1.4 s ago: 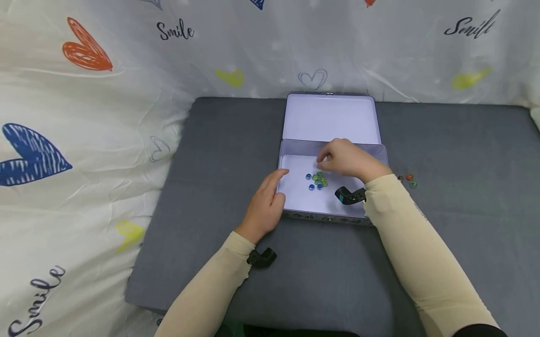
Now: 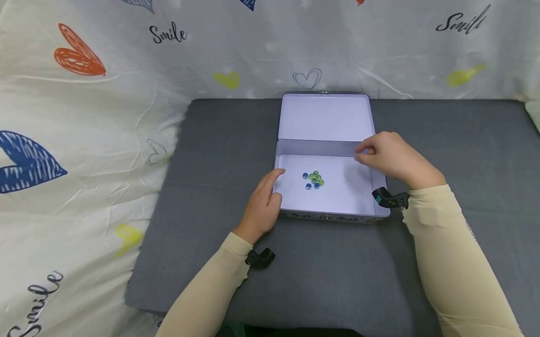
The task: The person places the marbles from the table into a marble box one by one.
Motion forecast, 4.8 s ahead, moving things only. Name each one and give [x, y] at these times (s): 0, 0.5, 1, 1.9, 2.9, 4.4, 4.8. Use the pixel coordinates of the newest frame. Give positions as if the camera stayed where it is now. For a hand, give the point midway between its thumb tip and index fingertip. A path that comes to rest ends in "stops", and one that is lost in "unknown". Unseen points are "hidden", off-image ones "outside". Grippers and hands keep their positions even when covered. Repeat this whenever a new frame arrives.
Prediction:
dark red glass marble: [396, 175] [396, 175] [396, 175] [396, 175] [396, 174] [362, 143] [337, 148]
right hand: [355, 158] [373, 158] [384, 158] [395, 169] [397, 174] [363, 145] [335, 152]

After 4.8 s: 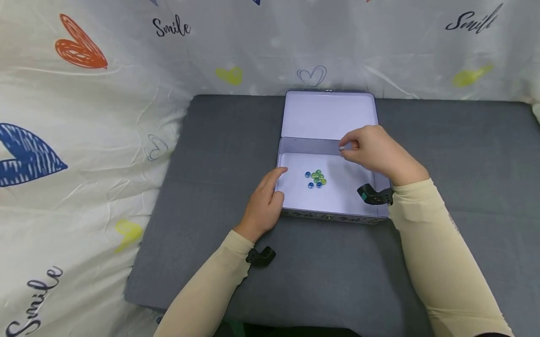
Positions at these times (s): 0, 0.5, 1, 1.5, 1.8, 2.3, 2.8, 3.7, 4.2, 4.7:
dark red glass marble: [342, 148] [317, 156] [310, 169] [310, 176] [310, 176] [311, 180] stops
right hand: [340, 151] [316, 159] [309, 171] [308, 178] [309, 178] [309, 177] [312, 167] [364, 157] [395, 157] [407, 167]

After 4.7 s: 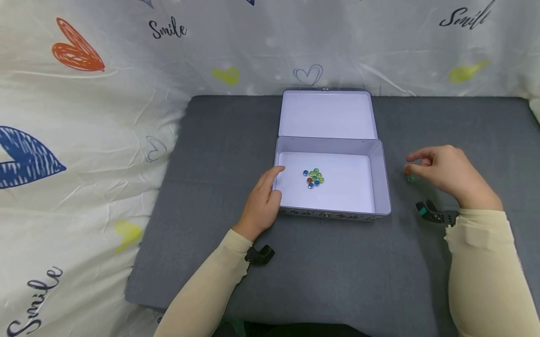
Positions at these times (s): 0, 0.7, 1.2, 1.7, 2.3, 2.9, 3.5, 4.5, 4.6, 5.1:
green glass marble: [410, 179] [410, 179] [408, 181] [403, 161] [355, 145] [317, 153] [307, 161] [308, 169] stops
right hand: [404, 164] [412, 179] [409, 181] [403, 162] [355, 148] [315, 156] [305, 162] [305, 162] [307, 160] [352, 148]

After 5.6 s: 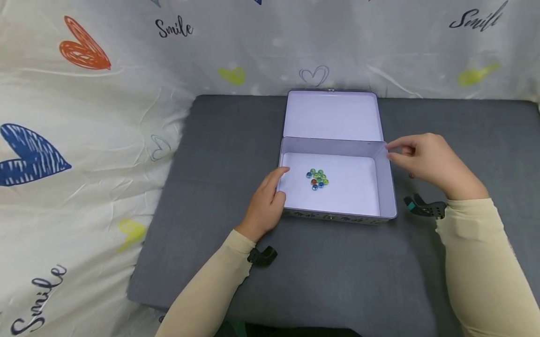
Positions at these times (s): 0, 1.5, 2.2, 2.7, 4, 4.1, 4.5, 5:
orange-red glass marble: [412, 176] [415, 176] [408, 157] [382, 143] [320, 152] [319, 154] [318, 162] [316, 166]
right hand: [387, 152] [413, 175] [406, 158] [381, 144] [319, 154] [318, 156] [316, 164] [314, 168]

